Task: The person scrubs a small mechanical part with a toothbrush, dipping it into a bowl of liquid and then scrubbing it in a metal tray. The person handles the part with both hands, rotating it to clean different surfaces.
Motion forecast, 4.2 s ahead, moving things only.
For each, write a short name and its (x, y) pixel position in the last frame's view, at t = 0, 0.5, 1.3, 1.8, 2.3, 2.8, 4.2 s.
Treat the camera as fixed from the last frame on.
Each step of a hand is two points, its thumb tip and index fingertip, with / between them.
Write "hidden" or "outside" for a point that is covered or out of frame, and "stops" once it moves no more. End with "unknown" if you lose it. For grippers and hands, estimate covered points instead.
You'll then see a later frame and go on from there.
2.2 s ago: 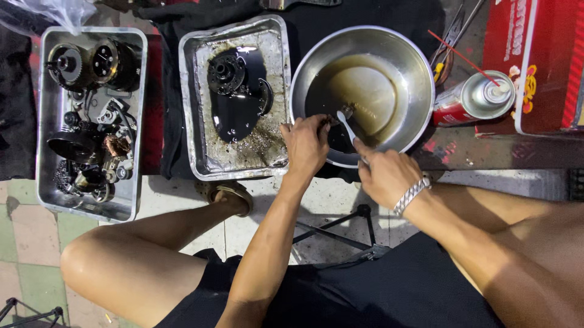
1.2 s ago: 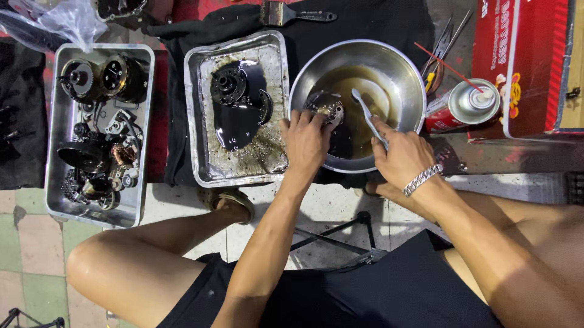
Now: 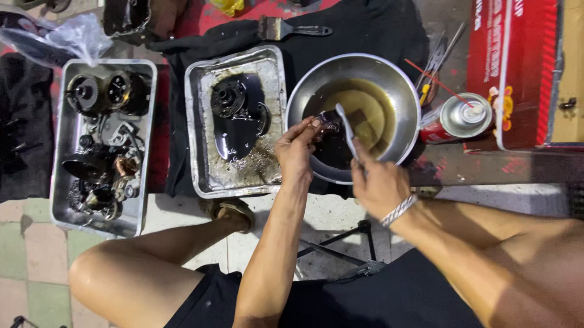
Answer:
white toothbrush: (349, 135) (341, 137) (339, 135) (334, 141) (342, 134) (348, 140) (365, 111)
curved metal clutch shoe: (327, 123) (324, 127) (324, 127) (322, 124) (324, 118) (324, 120) (345, 132)
left hand: (318, 125)/(314, 119) (320, 127)/(316, 123) (319, 122)/(316, 118) (314, 123)/(311, 118) (311, 124)/(309, 118) (311, 128)/(309, 120) (329, 153)/(325, 136)
right hand: (357, 164)/(358, 137) (348, 164)/(348, 136) (345, 163)/(346, 135) (343, 165)/(342, 136) (349, 159)/(348, 137) (350, 152)/(349, 140) (368, 137)/(364, 137)

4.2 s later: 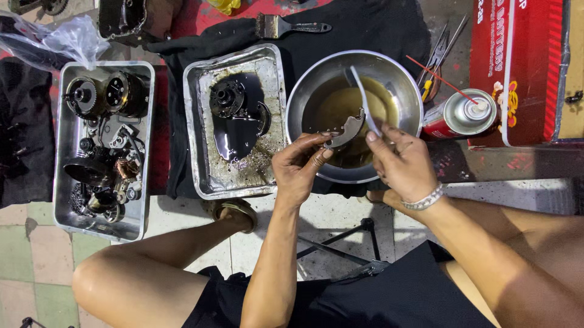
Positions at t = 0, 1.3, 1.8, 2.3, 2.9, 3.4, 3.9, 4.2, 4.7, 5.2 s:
white toothbrush: (367, 109) (390, 94) (384, 94) (384, 97) (390, 96) (388, 97) (394, 93) (369, 118) (361, 115) (357, 124)
curved metal clutch shoe: (347, 132) (361, 138) (353, 140) (354, 141) (358, 142) (358, 142) (330, 119) (336, 89) outside hidden
left hand: (330, 154)/(326, 137) (342, 156)/(338, 142) (337, 156)/(317, 131) (336, 156)/(322, 126) (338, 158)/(326, 132) (339, 157)/(334, 139) (315, 125)/(312, 113) (331, 99)/(322, 84) outside (386, 55)/(380, 41)
right hand: (370, 136)/(367, 136) (362, 150)/(372, 158) (360, 152)/(363, 153) (361, 155)/(357, 146) (364, 157)/(360, 145) (362, 155)/(359, 145) (378, 129)/(374, 133) (365, 145)/(367, 145) (359, 166)/(360, 150) (362, 156)/(373, 159)

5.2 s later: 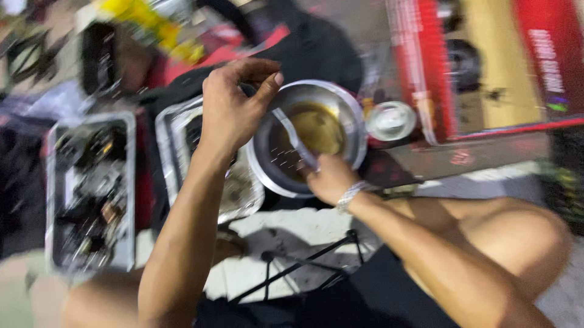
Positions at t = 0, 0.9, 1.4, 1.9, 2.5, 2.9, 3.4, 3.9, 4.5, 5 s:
white toothbrush: (294, 138) (247, 152) (238, 163) (249, 171) (241, 165) (241, 176) (231, 189) (230, 178) (233, 190) (232, 191)
curved metal clutch shoe: hidden hidden (205, 188) (212, 182) (207, 175) (204, 177) (201, 173) (205, 172) stops
left hand: (280, 78)/(275, 68) (235, 155)/(233, 143) (206, 190)/(210, 185) (218, 183)/(216, 178) (219, 186)/(218, 183) (222, 188)/(220, 187) stops
right hand: (303, 166)/(315, 167) (250, 173)/(265, 173) (241, 179)/(258, 175) (250, 182)/(265, 175) (250, 178)/(252, 164) (254, 193)/(248, 176) (241, 213)/(238, 191) (240, 206)/(241, 183) (243, 220)/(240, 194) (243, 219)/(241, 194)

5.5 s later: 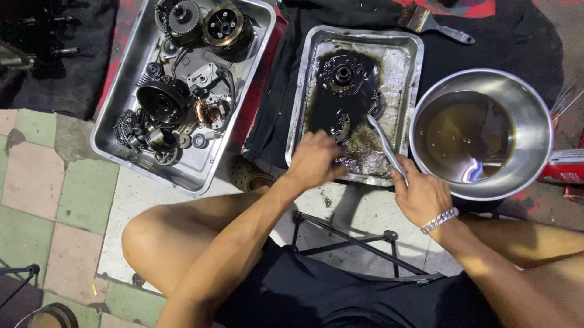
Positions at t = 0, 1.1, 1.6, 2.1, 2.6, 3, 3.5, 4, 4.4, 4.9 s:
white toothbrush: (386, 146) (362, 145) (351, 162) (358, 153) (352, 158) (355, 160) (355, 150) (351, 156) (354, 150) (343, 172)
curved metal clutch shoe: (341, 128) (336, 140) (331, 130) (339, 138) (342, 139) (342, 141) (341, 140) (340, 139) stops
left hand: (340, 170)/(336, 158) (324, 157)/(321, 153) (320, 156)/(322, 148) (324, 155)/(326, 150) (327, 154)/(325, 153) (325, 154)/(324, 153) (326, 154)/(325, 153) stops
right hand: (395, 172)/(400, 156) (380, 164)/(374, 143) (369, 185)/(361, 162) (376, 182)/(367, 156) (366, 189)/(363, 164) (368, 193)/(366, 166) (367, 187)/(364, 157) (366, 197)/(362, 165) (369, 191)/(364, 159) (366, 212)/(355, 178)

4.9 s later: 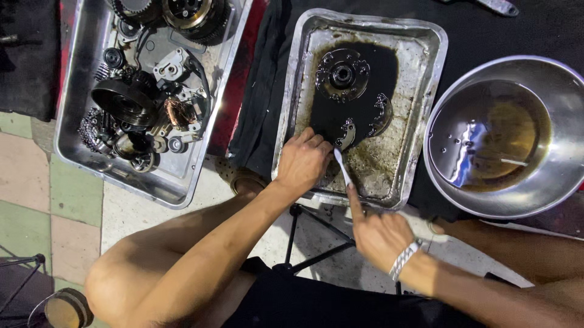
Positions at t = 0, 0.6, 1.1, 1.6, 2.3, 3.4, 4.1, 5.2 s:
white toothbrush: (346, 176) (357, 162) (355, 158) (360, 160) (353, 153) (352, 156) (354, 178) (358, 152)
right hand: (371, 225)/(360, 183) (379, 196)/(368, 164) (378, 194)/(367, 161) (384, 199)/(370, 163) (375, 190)/(364, 155) (371, 192)/(363, 161) (373, 216)/(365, 181) (371, 193)/(370, 159)

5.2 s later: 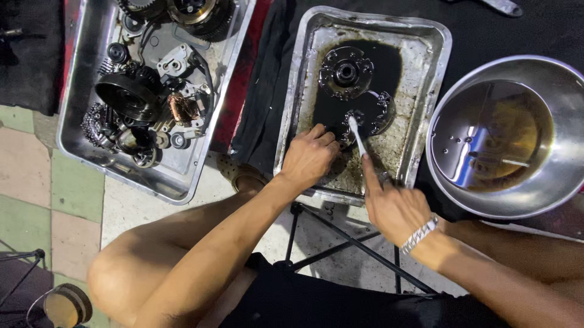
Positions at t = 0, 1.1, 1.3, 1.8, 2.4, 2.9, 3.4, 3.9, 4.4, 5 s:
white toothbrush: (361, 148) (359, 158) (362, 156) (364, 157) (363, 151) (360, 151) (364, 154) (377, 140) (366, 147) (367, 146)
curved metal clutch shoe: (350, 130) (354, 128) (355, 127) (355, 128) (354, 128) (357, 128) (357, 128) (340, 126) (338, 125) (336, 122)
left hand: (331, 151)/(331, 150) (333, 150)/(331, 149) (333, 150)/(331, 149) (332, 151)/(333, 148) (330, 150)/(332, 147) (332, 150)/(334, 147) (330, 149)/(333, 145) (323, 133)/(321, 120) (327, 136)/(333, 127) (321, 137)/(327, 129)
right hand: (374, 189)/(373, 155) (380, 192)/(369, 162) (385, 192)/(372, 156) (386, 189)/(371, 157) (383, 181)/(367, 151) (386, 190)/(372, 154) (384, 190)/(372, 157) (385, 171)/(382, 136) (373, 175)/(369, 143) (374, 177)/(370, 147)

